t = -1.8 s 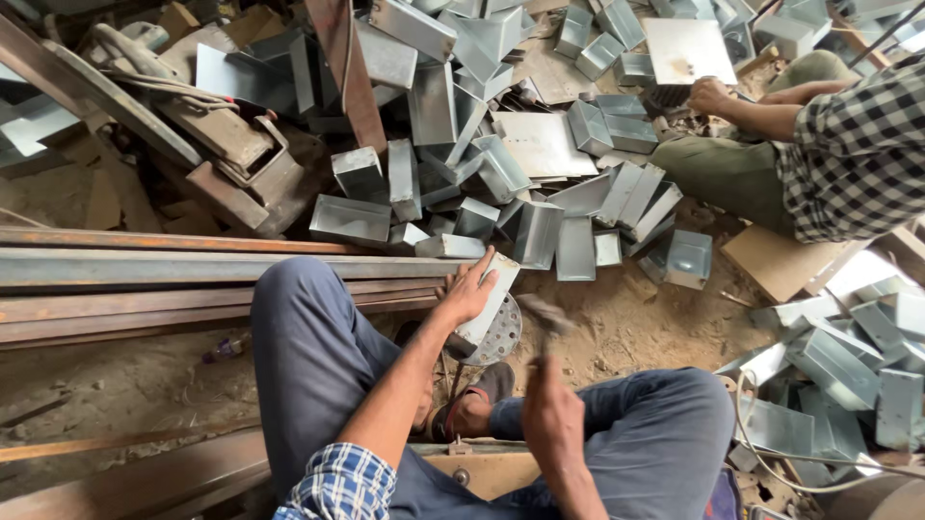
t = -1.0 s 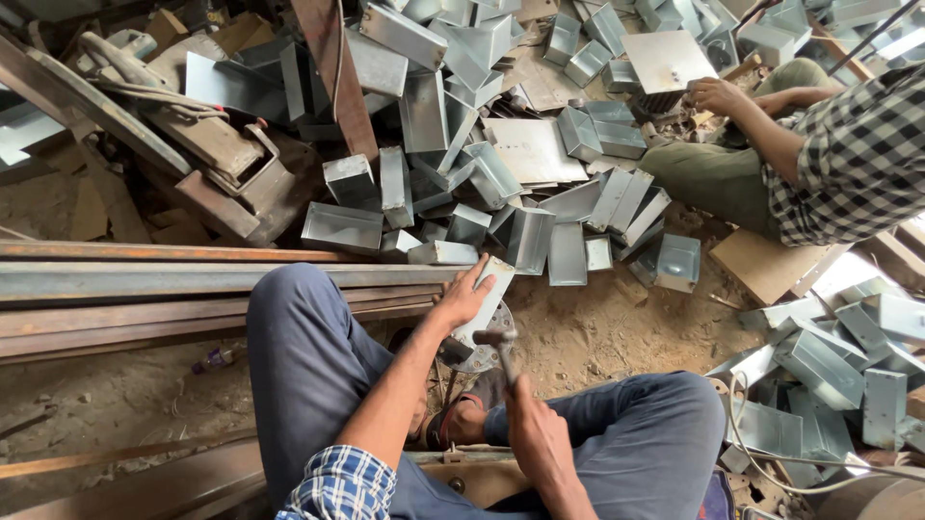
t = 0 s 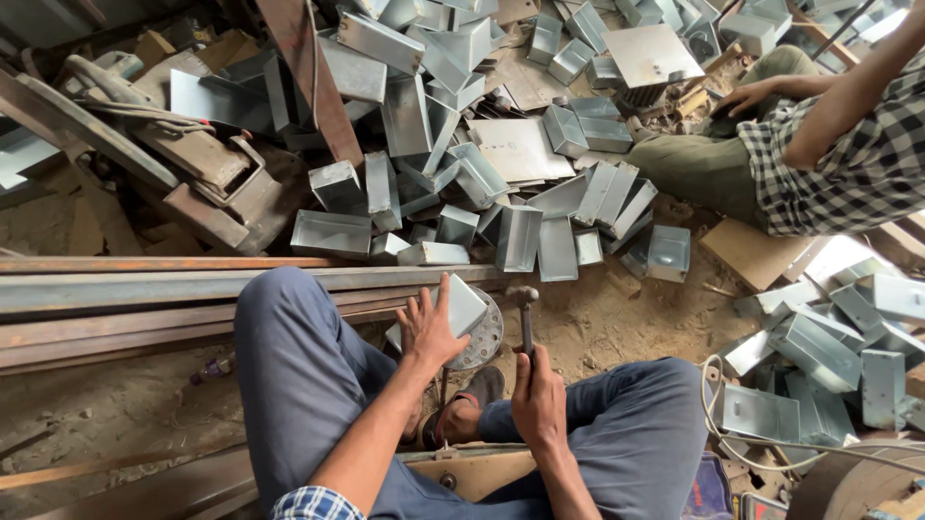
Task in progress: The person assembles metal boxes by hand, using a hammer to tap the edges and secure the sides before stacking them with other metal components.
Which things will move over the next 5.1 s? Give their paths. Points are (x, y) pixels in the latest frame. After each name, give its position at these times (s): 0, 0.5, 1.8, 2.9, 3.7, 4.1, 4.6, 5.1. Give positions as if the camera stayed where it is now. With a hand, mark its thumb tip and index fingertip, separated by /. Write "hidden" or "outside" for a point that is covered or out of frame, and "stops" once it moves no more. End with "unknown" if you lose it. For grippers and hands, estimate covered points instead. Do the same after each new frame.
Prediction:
galvanized metal box: (445, 315) (439, 310) (461, 315) (460, 315) (460, 341) (468, 290) stops
ball-peen hammer: (528, 341) (510, 343) (526, 327) (531, 293) (548, 364) (530, 356) (524, 331) (499, 316)
left hand: (465, 343)/(440, 271) (457, 343)/(434, 269) (467, 335)/(456, 306) (463, 335)/(454, 309) (469, 345)/(440, 296) (477, 330)/(435, 274) (479, 324)/(435, 271) (481, 323)/(439, 272)
right hand: (523, 355)/(524, 358) (504, 356)/(511, 359) (525, 352)/(527, 354) (527, 319)/(528, 322) (543, 370)/(531, 375) (528, 357)/(516, 368) (518, 350)/(518, 359) (502, 345)/(507, 348)

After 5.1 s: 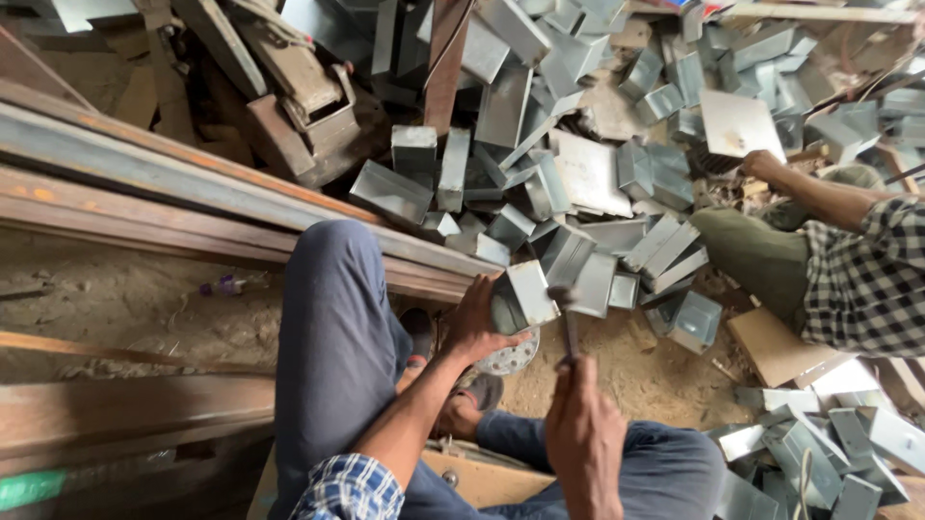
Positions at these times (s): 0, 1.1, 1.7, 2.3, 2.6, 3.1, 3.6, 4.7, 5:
galvanized metal box: (520, 299) (523, 297) (521, 300) (521, 297) (517, 299) (515, 298) (507, 294) (523, 340) (497, 343)
ball-peen hammer: (569, 341) (546, 317) (541, 307) (560, 353) (543, 341) (524, 313) (563, 380) (563, 377) (551, 372)
left hand: (527, 337)/(503, 274) (530, 335)/(505, 274) (527, 336)/(506, 273) (526, 338)/(502, 273) (523, 338)/(500, 272) (514, 339)/(494, 274) (524, 333)/(483, 253) (531, 371)/(528, 307) (510, 318)/(510, 294)
right hand: (567, 370)/(568, 375) (545, 344)/(554, 349) (539, 333)/(551, 333) (563, 385)/(575, 383) (540, 369)/(554, 374) (526, 334)/(538, 323) (558, 387)/(539, 389) (538, 375)/(537, 386) (525, 370)/(531, 380)

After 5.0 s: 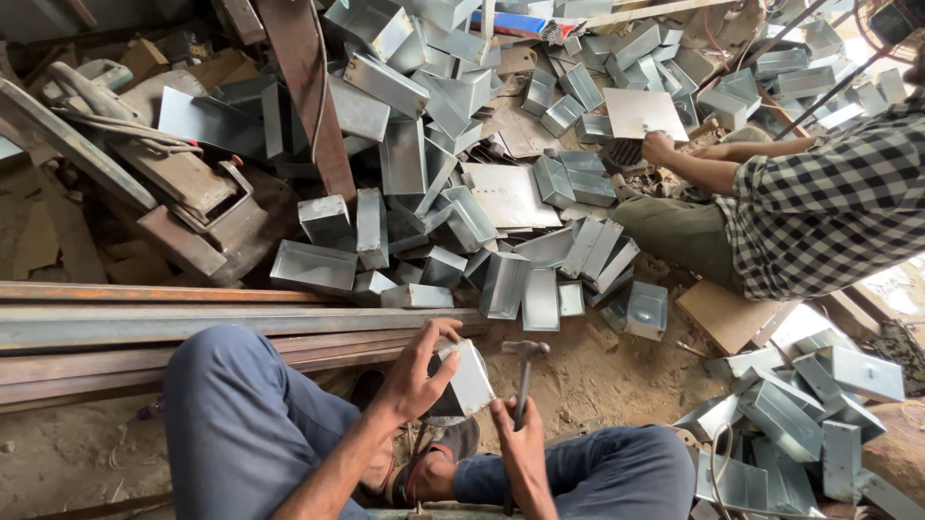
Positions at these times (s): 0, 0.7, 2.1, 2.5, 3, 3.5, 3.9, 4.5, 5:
galvanized metal box: (457, 381) (462, 365) (465, 350) (458, 335) (463, 344) (466, 345) (467, 343) (469, 337) (469, 331)
ball-peen hammer: (520, 393) (501, 393) (533, 386) (499, 391) (486, 379) (482, 382) (480, 390) (476, 399) (474, 393)
left hand: (457, 356)/(454, 331) (476, 410)/(448, 324) (442, 342)/(425, 306) (464, 363)/(444, 308) (455, 371)/(458, 309) (457, 372)/(460, 313) (461, 370)/(458, 309) (473, 369)/(460, 306) (476, 365)/(456, 301)
right hand: (493, 399)/(504, 406) (485, 416)/(483, 399) (536, 394)/(521, 401) (497, 406)/(496, 416) (488, 412)/(490, 368) (481, 411)/(484, 367) (480, 412)/(487, 378) (472, 419)/(477, 382) (477, 417)/(477, 379)

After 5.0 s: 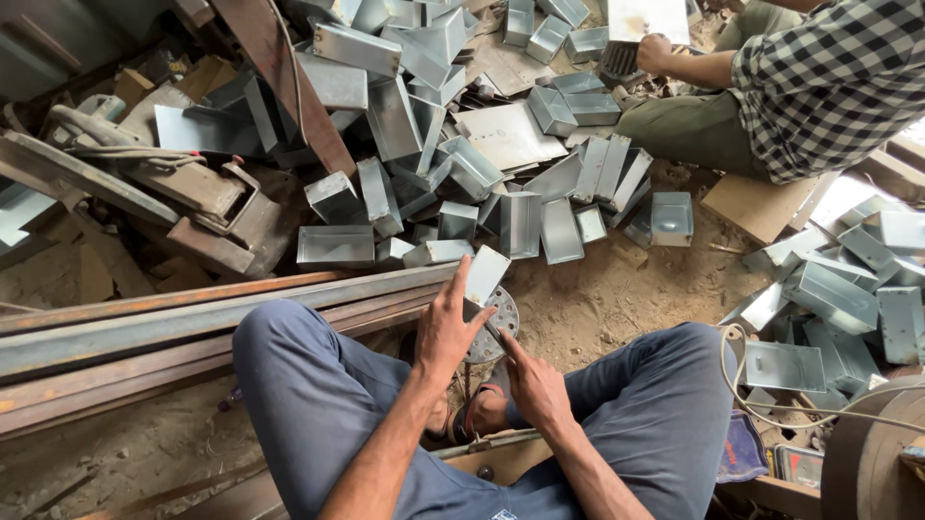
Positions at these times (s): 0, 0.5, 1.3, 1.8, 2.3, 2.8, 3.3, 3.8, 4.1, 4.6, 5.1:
galvanized metal box: (481, 280) (482, 278) (468, 286) (496, 310) (503, 326) (488, 294) (489, 294) (487, 297) (484, 295) (471, 301) (419, 270)
ball-peen hammer: (500, 339) (504, 340) (554, 318) (569, 325) (562, 315) (536, 327) (493, 323) (501, 299) (506, 345) (577, 345) (541, 335)
left hand: (495, 311)/(463, 254) (497, 307)/(465, 250) (440, 280)/(426, 266) (477, 303)/(420, 275) (490, 362)/(493, 293) (504, 329)/(449, 270) (505, 330)/(464, 273) (503, 330)/(457, 275) (498, 333)/(459, 272) (456, 298)/(452, 284) (367, 278)/(427, 255)
right hand: (507, 362)/(501, 326) (509, 361)/(502, 324) (527, 326)/(542, 325) (541, 318)/(554, 319) (535, 327)/(548, 323) (543, 346)/(537, 306) (515, 352)/(492, 310) (519, 332)/(501, 287) (518, 361)/(507, 325) (607, 331)/(568, 334) (552, 326)/(532, 329)

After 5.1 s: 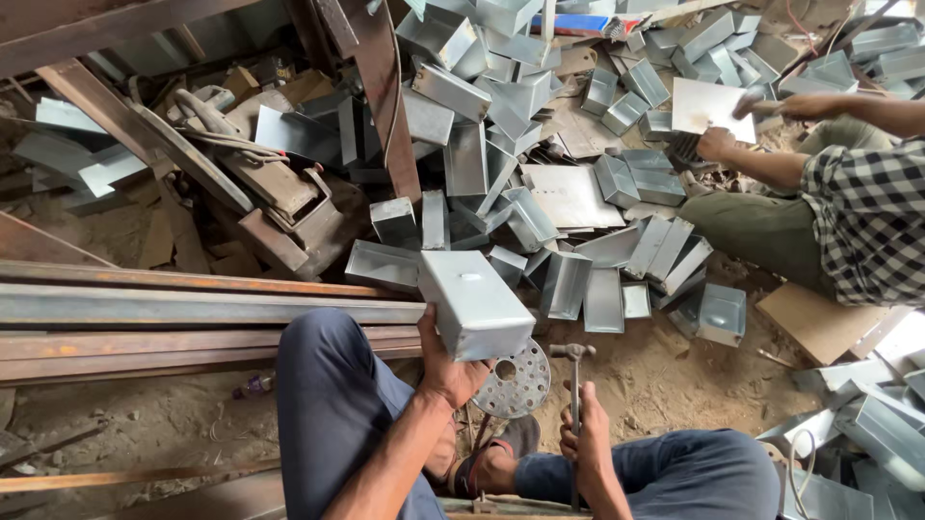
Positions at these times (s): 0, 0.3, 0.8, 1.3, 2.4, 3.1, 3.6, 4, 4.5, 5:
galvanized metal box: (474, 303) (482, 313) (511, 334) (537, 355) (507, 380) (511, 379) (514, 384) (505, 383) (497, 352) (506, 371)
ball-peen hammer: (575, 394) (560, 389) (565, 391) (579, 394) (567, 406) (551, 360) (583, 406) (573, 398) (554, 392) (563, 391)
left hand: (425, 300)/(483, 290) (431, 307)/(495, 272) (475, 321)/(528, 333) (536, 382)/(523, 322) (491, 362)/(474, 337) (492, 373)/(459, 338) (495, 374)/(446, 337) (487, 375)/(447, 330) (508, 400)/(467, 328) (493, 417)/(482, 335)
right hand: (589, 387)/(566, 385) (568, 393)/(556, 409) (572, 390)/(558, 401) (566, 394)/(564, 383) (547, 415)/(558, 407) (558, 390)/(553, 348) (579, 423)/(602, 389) (559, 407)/(566, 392) (547, 404)/(552, 391) (556, 406)/(563, 383)

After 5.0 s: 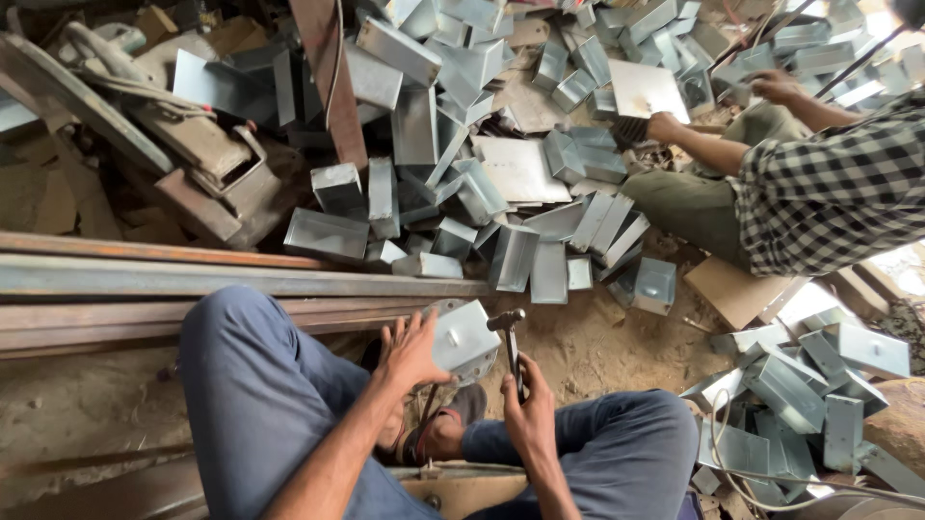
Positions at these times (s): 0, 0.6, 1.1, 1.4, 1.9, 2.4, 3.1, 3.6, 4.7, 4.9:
ball-peen hammer: (515, 360) (489, 342) (490, 347) (528, 347) (522, 348) (519, 350) (518, 351) (518, 350) (520, 349) (496, 344)
left hand: (445, 386)/(434, 306) (453, 383)/(427, 324) (453, 384)/(427, 322) (472, 368)/(430, 296) (458, 334)/(420, 299) (458, 335)/(431, 302) (459, 335)/(434, 305) (459, 335)/(434, 303) (457, 386)/(430, 317) (457, 386)/(429, 314)
right hand: (507, 374)/(515, 351) (493, 364)/(487, 331) (493, 364)/(490, 324) (523, 362)/(534, 324) (516, 359)/(523, 326) (514, 359)/(521, 325) (513, 360)/(519, 327) (512, 358)/(519, 325) (521, 371)/(524, 331) (501, 369)/(497, 330)

